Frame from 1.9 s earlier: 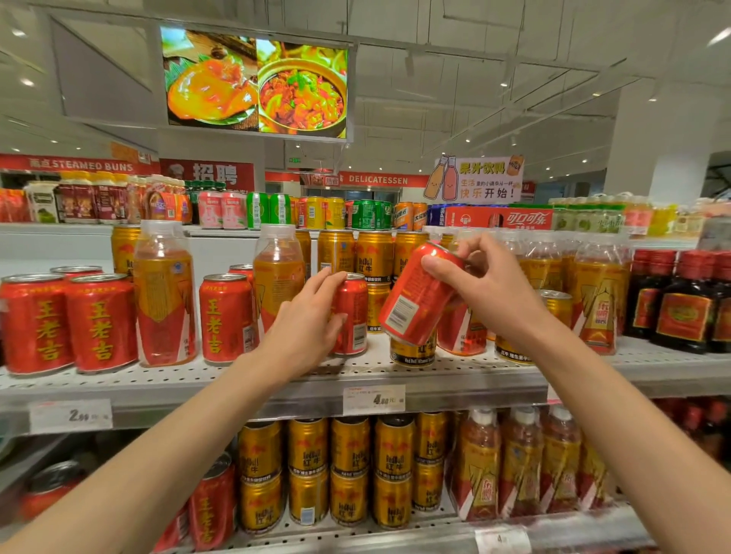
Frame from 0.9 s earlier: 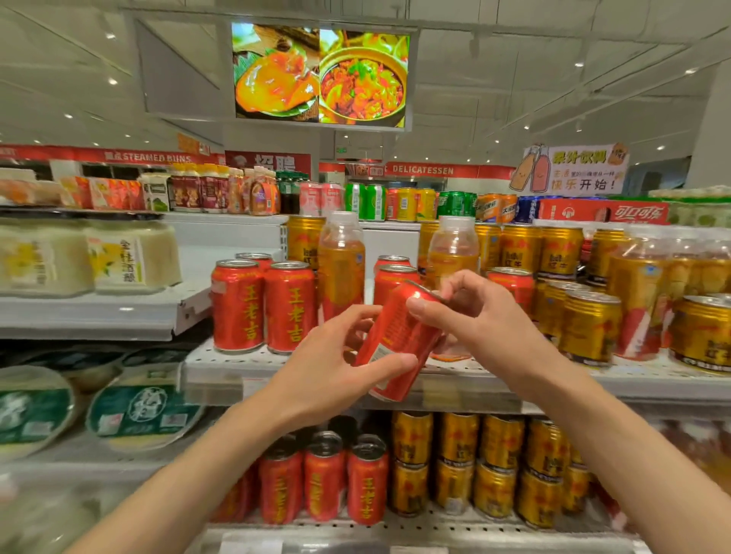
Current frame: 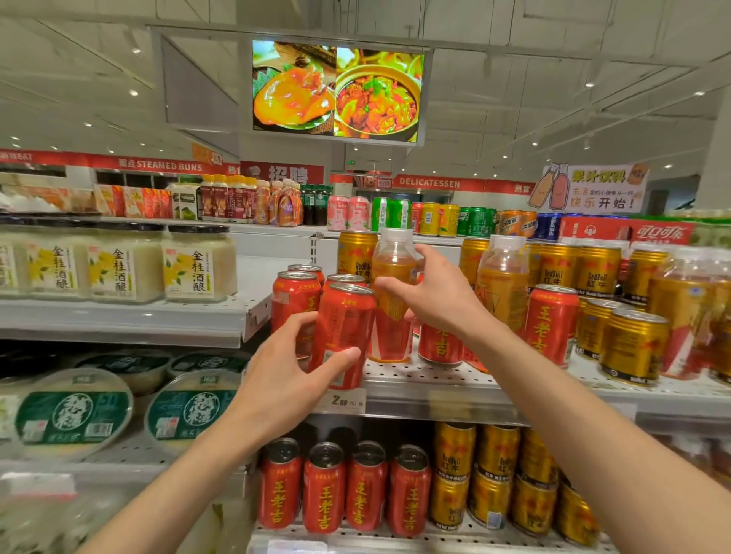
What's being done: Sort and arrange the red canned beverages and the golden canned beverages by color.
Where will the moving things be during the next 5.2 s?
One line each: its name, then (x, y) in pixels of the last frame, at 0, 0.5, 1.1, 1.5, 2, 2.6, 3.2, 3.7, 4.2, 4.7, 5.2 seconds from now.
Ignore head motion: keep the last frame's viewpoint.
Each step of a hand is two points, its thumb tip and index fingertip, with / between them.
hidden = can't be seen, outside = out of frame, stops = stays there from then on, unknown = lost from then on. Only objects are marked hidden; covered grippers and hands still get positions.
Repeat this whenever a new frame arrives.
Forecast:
red herbal tea can: (344, 335) (343, 340) (412, 333) (411, 324) stops
clear bottle of amber drink: (393, 296) (412, 303) (488, 341) (492, 353) (495, 372) (601, 398) outside outside outside outside outside
left hand: (358, 350)/(326, 308) (360, 356)/(326, 315) (432, 348)/(395, 312) (437, 336)/(394, 306) (442, 386)/(430, 361) (619, 455)/(581, 380) outside outside outside outside outside
right hand: (375, 277)/(402, 250) (396, 276)/(431, 247) (478, 307)/(504, 274) (482, 318)/(510, 288) (497, 335)/(522, 309) (634, 369)/(634, 353) outside outside outside outside outside

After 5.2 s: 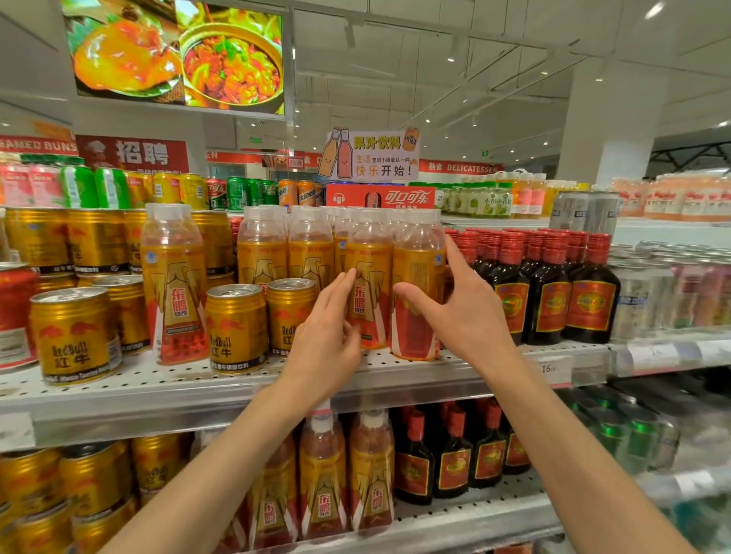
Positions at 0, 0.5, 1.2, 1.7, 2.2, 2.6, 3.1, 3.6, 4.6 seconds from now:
clear bottle of amber drink: (175, 284) (175, 284) (175, 284) (175, 284) (175, 284) (175, 284) (177, 285) (172, 286) (243, 299)
gold Red Bull can: (291, 314) (291, 314) (288, 317) (321, 327) (245, 317) (69, 325) (8, 324) outside (113, 337)
gold Red Bull can: (236, 327) (236, 327) (231, 328) (259, 326) (231, 330) (200, 334) (200, 334) (200, 334) hidden
left hand: (355, 324)/(353, 263) (326, 338)/(333, 310) (230, 334)/(218, 282) (260, 327)/(249, 280) (212, 329)/(222, 295) (95, 344)/(103, 296) (58, 343)/(34, 300) (35, 348)/(17, 300) (175, 352)/(112, 272)
right hand: (399, 282)/(447, 220) (427, 294)/(444, 267) (279, 307)/(298, 287) (318, 304)/(344, 300) (258, 276)/(287, 281) (100, 278)/(140, 283) (132, 262)/(192, 237) (129, 257)/(196, 226) (222, 280)/(261, 237)

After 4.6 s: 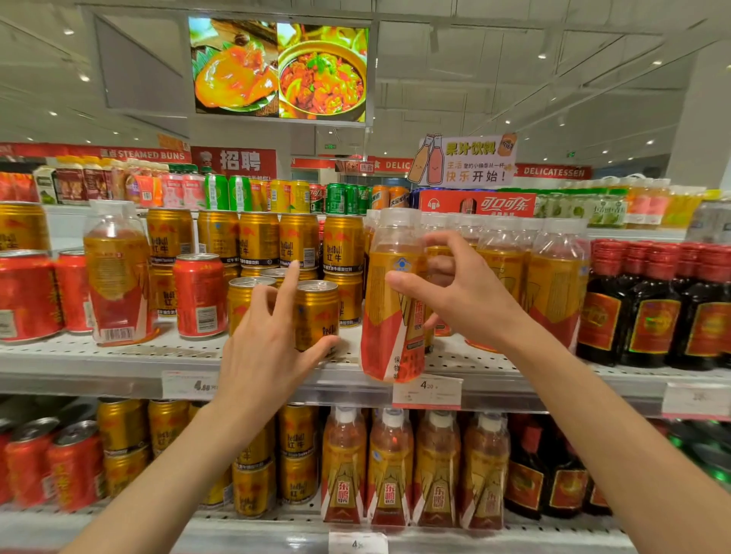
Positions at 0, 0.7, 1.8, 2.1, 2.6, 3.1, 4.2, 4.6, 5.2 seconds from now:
red herbal tea can: (200, 296) (200, 296) (200, 296) (200, 296) (200, 296) (200, 296) (191, 298) (201, 301) (275, 320)
clear bottle of amber drink: (395, 296) (409, 300) (456, 291) stops
gold Red Bull can: hidden hidden (391, 322) (390, 320) (349, 326) (160, 334) (86, 325) (115, 322) (203, 304)
left hand: (340, 337)/(292, 266) (335, 313)/(319, 277) (409, 313)/(388, 279) (408, 315)/(386, 279) (365, 319)/(347, 284) (180, 331)/(175, 289) (95, 323)/(90, 285) (120, 319)/(117, 280) (206, 296)/(200, 260)
right hand: (392, 278)/(415, 242) (411, 280)/(431, 243) (451, 285)/(489, 236) (450, 290)/(487, 240) (440, 298)/(447, 285) (250, 312)/(264, 291) (154, 288)/(184, 266) (163, 267)/(208, 254) (245, 288)/(276, 274)

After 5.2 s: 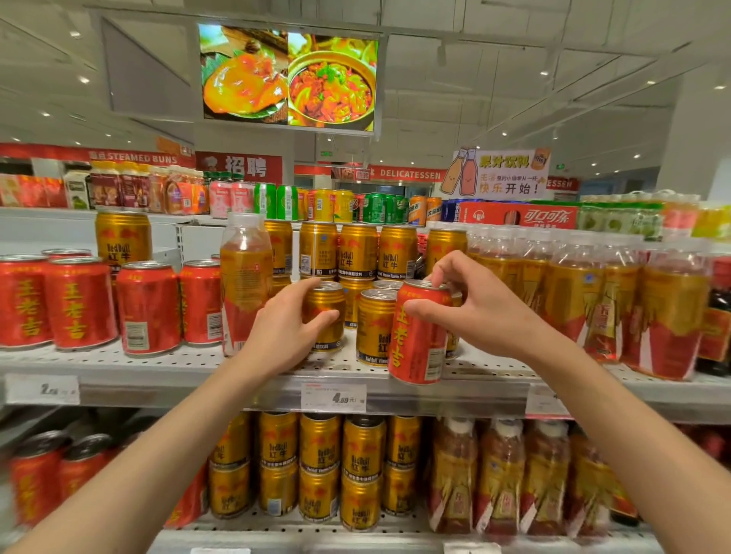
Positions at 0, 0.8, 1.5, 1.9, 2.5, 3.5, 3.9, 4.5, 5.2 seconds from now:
red herbal tea can: (148, 307) (148, 307) (148, 307) (148, 307) (148, 307) (159, 300) (177, 292) (78, 303) (146, 304)
red herbal tea can: (419, 332) (400, 366) (334, 420) (201, 401) (97, 349) (45, 319) (35, 323) (6, 317) (31, 317)
left hand: (337, 308)/(321, 272) (367, 400)/(361, 352) (296, 440)/(296, 392) (126, 422)/(149, 379) (35, 359)/(81, 321) outside/(8, 296) outside outside outside
right hand: (409, 302)/(433, 289) (418, 332)/(441, 334) (361, 408)/(373, 404) (201, 384)/(230, 381) (54, 310)/(105, 299) (126, 299)/(148, 259) (149, 290)/(165, 249) (36, 287)/(75, 263) (99, 275)/(142, 255)

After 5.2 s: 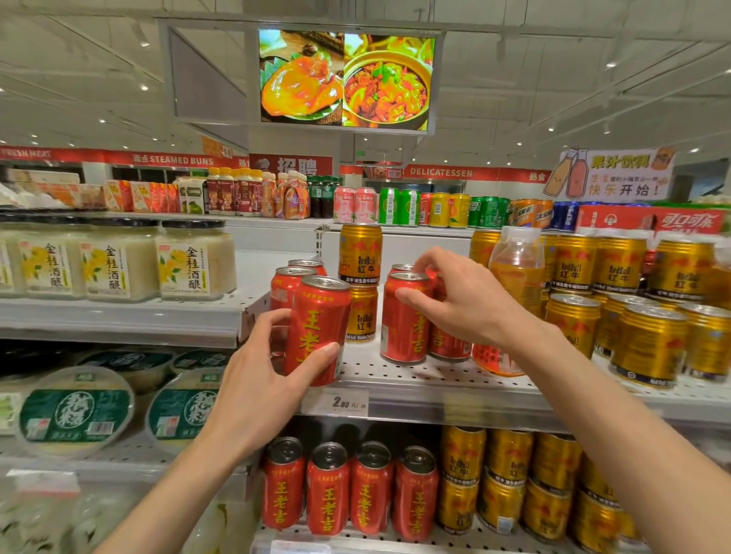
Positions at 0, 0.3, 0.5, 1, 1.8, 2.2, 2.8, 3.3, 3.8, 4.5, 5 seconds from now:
red herbal tea can: (318, 330) (312, 331) (311, 333) (322, 329) (342, 319) (325, 317) stops
gold Red Bull can: (360, 254) (360, 254) (361, 254) (375, 227) (419, 259) (474, 337) (597, 352) (586, 350) (589, 346) stops
left hand: (335, 348)/(300, 309) (330, 348)/(294, 309) (328, 348)/(291, 310) (341, 344)/(301, 306) (362, 333)/(335, 300) (472, 382)/(451, 337) (537, 353)/(501, 299) (523, 355)/(492, 299) (519, 355)/(487, 298) (515, 363)/(489, 316) (536, 377)/(494, 316)
right hand: (396, 290)/(413, 269) (355, 251)/(374, 216) (350, 248)/(370, 222) (377, 214)/(403, 200) (432, 244)/(461, 233) (499, 330)/(521, 316) (611, 349)/(625, 322) (589, 352)/(581, 313) (590, 347)/(587, 303) (545, 259)/(554, 229) (555, 241)/(566, 224)

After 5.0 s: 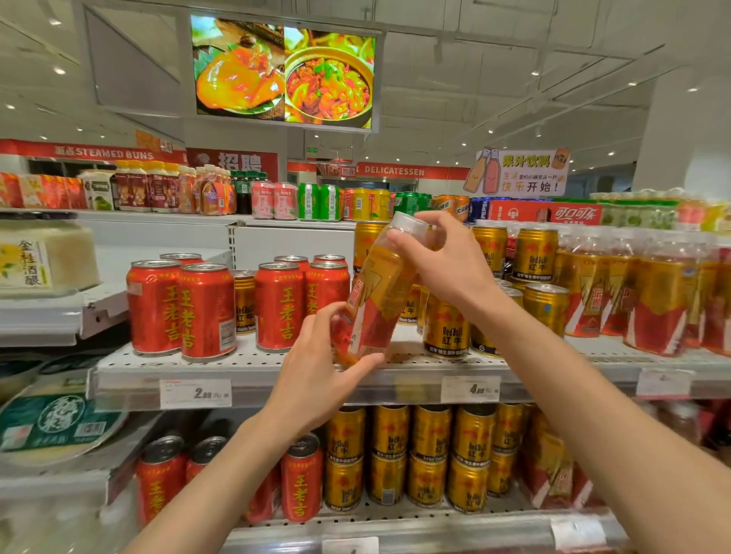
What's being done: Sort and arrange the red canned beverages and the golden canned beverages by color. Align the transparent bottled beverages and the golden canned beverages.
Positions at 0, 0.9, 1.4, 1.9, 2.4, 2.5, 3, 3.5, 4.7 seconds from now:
red herbal tea can: (279, 306) (279, 306) (279, 306) (279, 306) (279, 306) (279, 306) (279, 306) (279, 306) (296, 311)
red herbal tea can: (207, 312) (207, 312) (207, 312) (207, 312) (207, 312) (207, 312) (207, 312) (207, 312) (223, 318)
clear bottle of amber drink: (378, 291) (598, 328) (626, 300) (628, 294) (630, 293) (630, 293) (630, 293) (630, 293) hidden
left hand: (381, 353)/(350, 300) (620, 398)/(567, 331) (662, 344)/(604, 299) (665, 332)/(622, 299) (641, 338)/(612, 303) (642, 351)/(627, 324) (528, 446)/(522, 428) (353, 447)/(355, 431) (219, 290)/(219, 269)
right hand: (390, 227)/(413, 213) (657, 264)/(650, 256) (721, 242)/(696, 232) (668, 327)/(687, 320) (710, 337)/(711, 333) (726, 349)/(725, 342) (628, 456)/(623, 447) (457, 459)/(456, 451) (251, 285)/(263, 260)

